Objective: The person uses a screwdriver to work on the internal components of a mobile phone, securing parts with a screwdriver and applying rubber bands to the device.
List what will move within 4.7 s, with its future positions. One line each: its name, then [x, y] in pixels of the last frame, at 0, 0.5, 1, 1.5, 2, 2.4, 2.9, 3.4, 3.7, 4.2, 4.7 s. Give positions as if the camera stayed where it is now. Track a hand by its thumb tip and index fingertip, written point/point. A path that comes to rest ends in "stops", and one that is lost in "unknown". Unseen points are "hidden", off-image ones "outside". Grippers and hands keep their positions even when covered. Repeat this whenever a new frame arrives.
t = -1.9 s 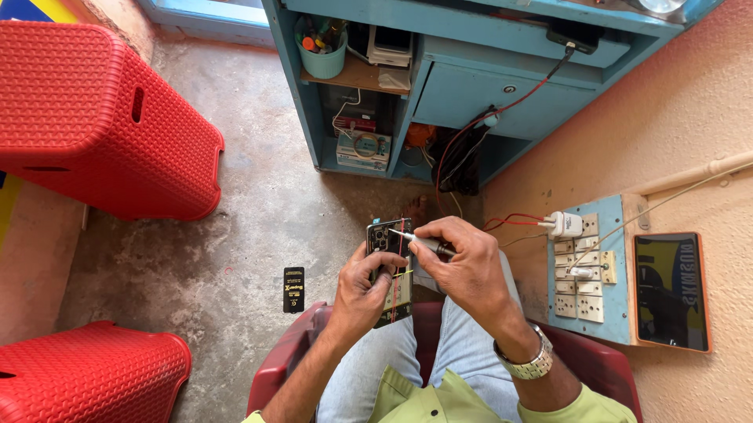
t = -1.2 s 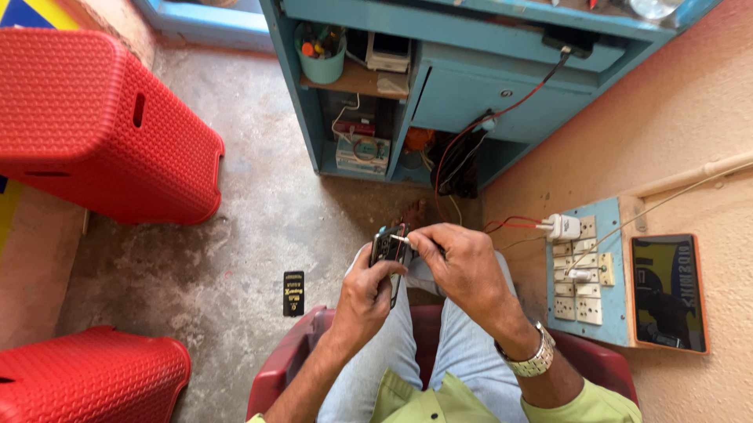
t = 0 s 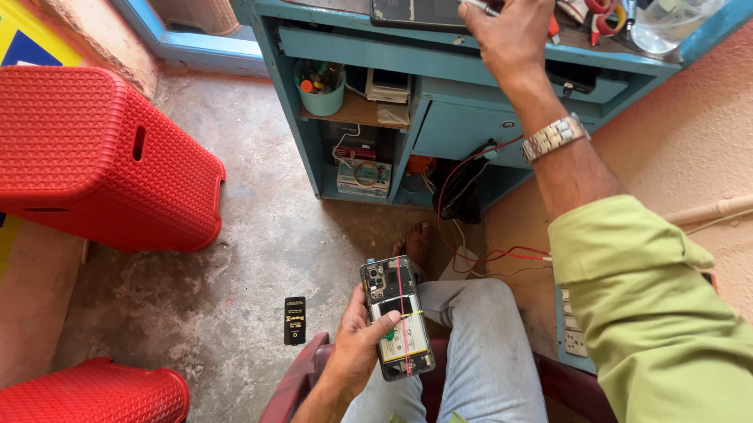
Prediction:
opened smartphone with rubber bands: [397, 317] [389, 314] [403, 307] [404, 307] [403, 306] [403, 307] [405, 312] [407, 313] [403, 310] [411, 322] [415, 327]
small precision screwdriver: [485, 7] [477, 5] [444, 291] [439, 308] [439, 309] [439, 315] [455, 325] [472, 317] [479, 321] [472, 326] [454, 330]
left hand: [398, 313]/[387, 279] [394, 310]/[357, 263] [402, 302]/[407, 284] [391, 297]/[407, 294] [395, 301]/[407, 295] [402, 304]/[411, 301] [410, 310]/[414, 307] [406, 314]/[375, 258] [403, 309]/[397, 280] [412, 323]/[415, 291] [418, 338]/[416, 283]
right hand: [462, 2]/outside [458, 3]/[471, 1] [450, 294]/[440, 279] [446, 313]/[436, 300] [450, 310]/[436, 299] [444, 318]/[433, 307] [442, 329]/[442, 312] [471, 323]/[468, 307] [481, 327]/[477, 310] [473, 332]/[467, 316] [446, 333]/[445, 314]

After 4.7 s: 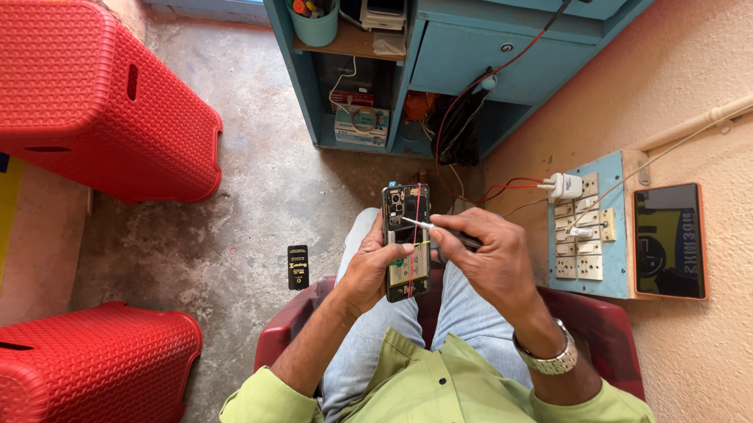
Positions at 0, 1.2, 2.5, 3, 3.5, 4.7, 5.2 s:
opened smartphone with rubber bands: [407, 241] [365, 215] [368, 216] [369, 217] [365, 224] [360, 224] [362, 229]
small precision screwdriver: [442, 231] [439, 274] [410, 277] [411, 269] [408, 278] [450, 123] outside
left hand: [409, 249]/[408, 202] [353, 212]/[365, 172] [363, 223]/[370, 172] [367, 226]/[372, 173] [362, 231]/[366, 181] [356, 215]/[364, 185] [351, 213]/[365, 191]
right hand: [435, 234]/[433, 218] [431, 278]/[430, 260] [396, 282]/[406, 261] [393, 276]/[402, 263] [389, 279]/[397, 258] [444, 131]/[448, 120] outside

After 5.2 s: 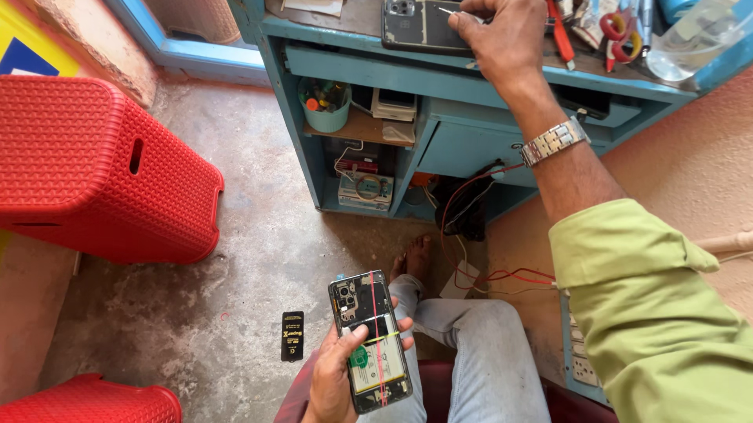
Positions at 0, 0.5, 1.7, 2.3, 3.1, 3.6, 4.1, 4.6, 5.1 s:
opened smartphone with rubber bands: [371, 341] [369, 324] [383, 328] stops
small precision screwdriver: [473, 18] hidden [452, 368] [452, 367] [452, 365] [454, 366] [459, 392] stops
left hand: [360, 325]/[375, 293] [357, 319]/[365, 293] [371, 313]/[372, 301] [369, 313]/[371, 302] [379, 319]/[379, 306] [384, 320]/[353, 274] [379, 320]/[347, 275] stops
right hand: [455, 18]/[463, 10] [470, 168]/[475, 164] [458, 369]/[445, 357] unknown

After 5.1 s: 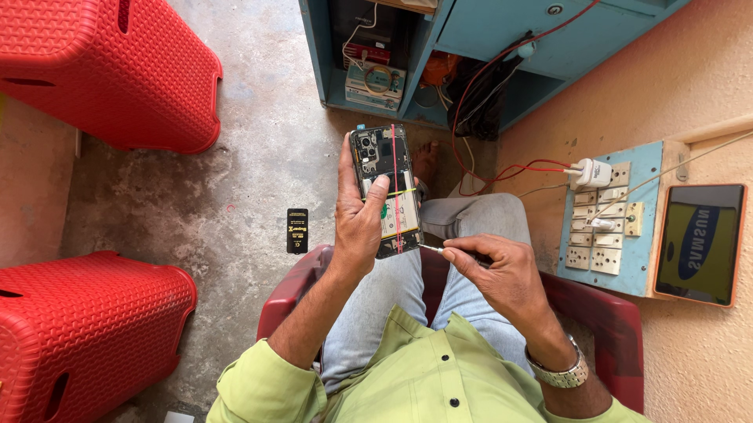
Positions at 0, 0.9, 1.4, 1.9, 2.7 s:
small precision screwdriver: [456, 255] [446, 254] [437, 250] [433, 246] [441, 249]
left hand: [384, 179]/[348, 135] [392, 183]/[353, 134] [397, 187]/[399, 168] stops
right hand: [448, 255]/[449, 244] [434, 257]/[439, 243] [426, 253]/[434, 240] [423, 250]/[430, 237] [426, 247]/[436, 234]

